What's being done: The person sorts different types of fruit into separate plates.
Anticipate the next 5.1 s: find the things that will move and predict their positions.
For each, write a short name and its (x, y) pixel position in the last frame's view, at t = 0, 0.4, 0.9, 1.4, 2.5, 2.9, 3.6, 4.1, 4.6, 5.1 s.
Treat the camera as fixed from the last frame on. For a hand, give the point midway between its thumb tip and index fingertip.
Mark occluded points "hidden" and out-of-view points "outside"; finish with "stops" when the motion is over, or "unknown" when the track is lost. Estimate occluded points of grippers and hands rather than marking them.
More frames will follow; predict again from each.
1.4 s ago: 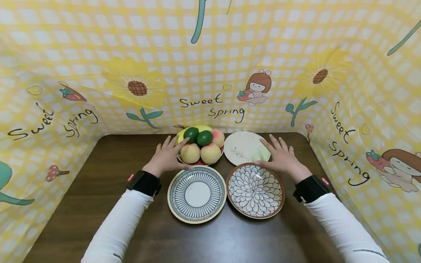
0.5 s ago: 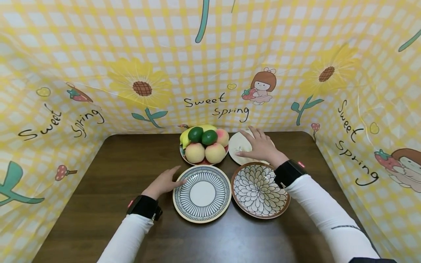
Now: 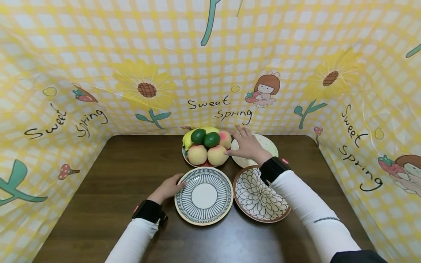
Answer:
green lime: (212, 140) (212, 140) (212, 140) (210, 140) (210, 139) (211, 138) (211, 139) (206, 147) (199, 166) (195, 182)
left hand: (179, 178) (178, 180) (176, 188) stops
right hand: (220, 140) (211, 138) (203, 137) (199, 139) (201, 138) (203, 137) (201, 139) (197, 147) (188, 166) (185, 182)

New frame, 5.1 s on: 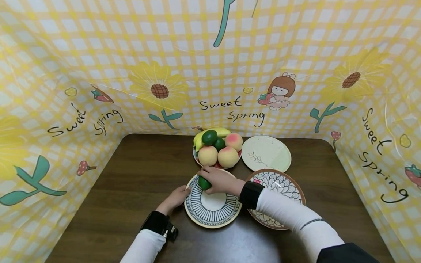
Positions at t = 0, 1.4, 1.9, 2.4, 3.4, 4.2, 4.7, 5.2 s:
right hand: (195, 182) (194, 189) (196, 190) (198, 184) (198, 135) stops

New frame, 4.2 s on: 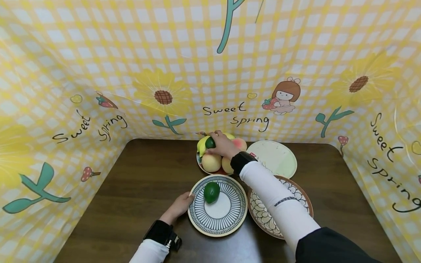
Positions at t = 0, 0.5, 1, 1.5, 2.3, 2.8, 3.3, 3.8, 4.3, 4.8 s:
green lime: (211, 143) (211, 143) (211, 143) (210, 142) (210, 146) (215, 158) (226, 180) (232, 195) (229, 200) (228, 196)
right hand: (200, 142) (200, 142) (201, 142) (201, 141) (199, 144) (205, 158) (216, 180) (221, 196) (218, 201) (218, 197)

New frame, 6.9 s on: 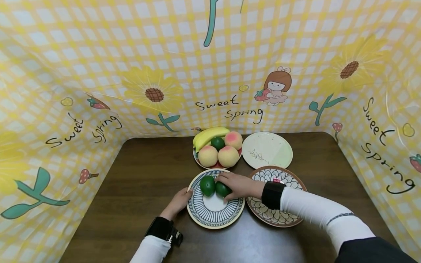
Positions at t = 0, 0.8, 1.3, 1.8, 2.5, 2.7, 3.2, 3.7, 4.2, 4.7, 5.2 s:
right hand: (213, 190) (214, 188) (213, 189) (211, 155) (206, 141) (206, 143) (206, 144) (209, 145) (207, 145) stops

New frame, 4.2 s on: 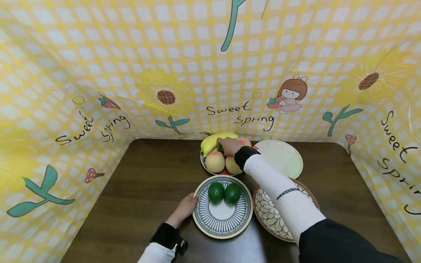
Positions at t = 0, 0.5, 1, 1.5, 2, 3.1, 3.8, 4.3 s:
green lime: (221, 148) (222, 148) (222, 147) (224, 145) (224, 146) (227, 202) (227, 220) (227, 220)
right hand: (215, 149) (217, 149) (216, 146) (217, 144) (217, 144) (219, 202) (220, 220) (221, 220)

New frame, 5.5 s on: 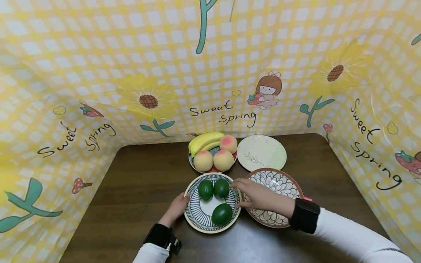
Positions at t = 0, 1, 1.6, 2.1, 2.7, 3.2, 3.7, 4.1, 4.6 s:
pale yellow peach: (223, 160) (223, 160) (223, 160) (223, 160) (223, 160) (224, 161) (225, 161) (225, 161) (236, 159)
left hand: (183, 192) (183, 191) (183, 194) (176, 171) (220, 148) (224, 154) (225, 155) (225, 155) (236, 153)
right hand: (227, 195) (295, 191) (290, 193) stops

